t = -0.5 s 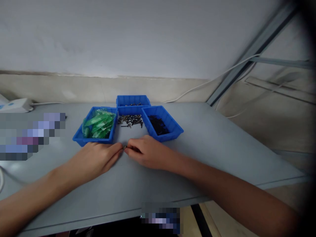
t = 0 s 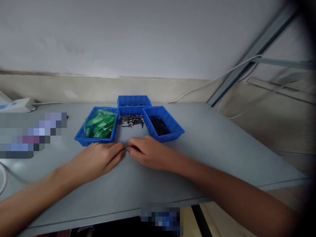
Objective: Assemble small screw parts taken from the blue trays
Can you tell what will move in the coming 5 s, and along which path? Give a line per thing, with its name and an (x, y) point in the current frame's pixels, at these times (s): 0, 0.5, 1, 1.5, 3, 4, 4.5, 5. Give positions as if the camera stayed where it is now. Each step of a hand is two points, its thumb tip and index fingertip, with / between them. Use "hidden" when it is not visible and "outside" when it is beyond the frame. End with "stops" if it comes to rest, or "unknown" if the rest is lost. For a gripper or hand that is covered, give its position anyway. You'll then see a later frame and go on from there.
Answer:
left hand: (122, 154)/(118, 158) (122, 154)/(121, 154) (124, 152)/(123, 151) (123, 152)/(121, 152) (122, 152)/(118, 153) stops

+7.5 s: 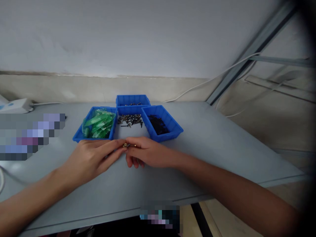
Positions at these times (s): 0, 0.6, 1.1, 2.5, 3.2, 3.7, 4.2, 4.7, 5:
small dark screw with metallic head: (127, 145) (122, 147) (123, 157) (124, 149) (124, 150) (125, 148) (123, 148) (122, 150) (122, 151)
left hand: (121, 152)/(125, 144) (119, 153)/(119, 150) (121, 161)/(117, 166) (123, 154)/(122, 155) (123, 154)/(121, 153) (123, 153)/(118, 152) (121, 153)/(118, 151) (121, 155)/(116, 156) (122, 155)/(117, 156)
right hand: (127, 151)/(125, 156) (128, 149)/(130, 156) (130, 158)/(133, 160) (130, 151)/(131, 153) (129, 149)/(131, 152) (131, 151)/(131, 154) (127, 150)/(132, 153) stops

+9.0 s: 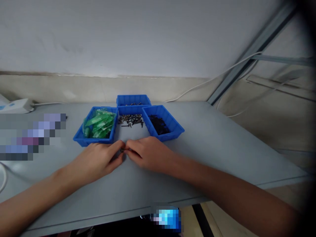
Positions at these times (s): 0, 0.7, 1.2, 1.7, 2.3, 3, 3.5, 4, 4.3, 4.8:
left hand: (121, 155)/(117, 154) (124, 153)/(122, 150) (123, 154)/(121, 152) (121, 148)/(122, 152) (121, 157)/(111, 167) (118, 157)/(114, 169) (127, 173)/(110, 175) (123, 154)/(121, 150) (123, 156)/(118, 158) (123, 154)/(119, 152)

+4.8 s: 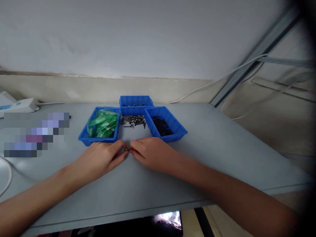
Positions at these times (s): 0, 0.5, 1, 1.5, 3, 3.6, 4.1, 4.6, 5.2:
left hand: (125, 154)/(121, 152) (128, 156)/(125, 151) (126, 153)/(124, 152) (126, 154)/(122, 155) (126, 156)/(121, 158) (128, 155)/(124, 152) (126, 154)/(122, 155) (125, 158)/(121, 161) (123, 160)/(120, 163)
right hand: (133, 151)/(135, 154) (132, 151)/(133, 156) (133, 154)/(136, 155) (134, 151)/(136, 154) (133, 151)/(134, 152) (131, 149)/(133, 154) (134, 152)/(136, 155) (137, 104)/(139, 107) (135, 120)/(131, 122)

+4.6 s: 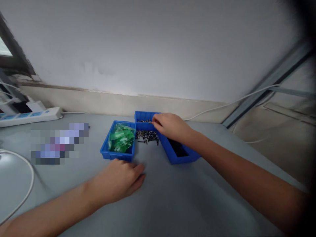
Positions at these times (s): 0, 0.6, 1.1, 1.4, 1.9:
right hand: (154, 122)/(155, 124) (150, 137)/(145, 138) (150, 138)/(147, 139) (150, 137)/(145, 138) (151, 140)/(148, 142)

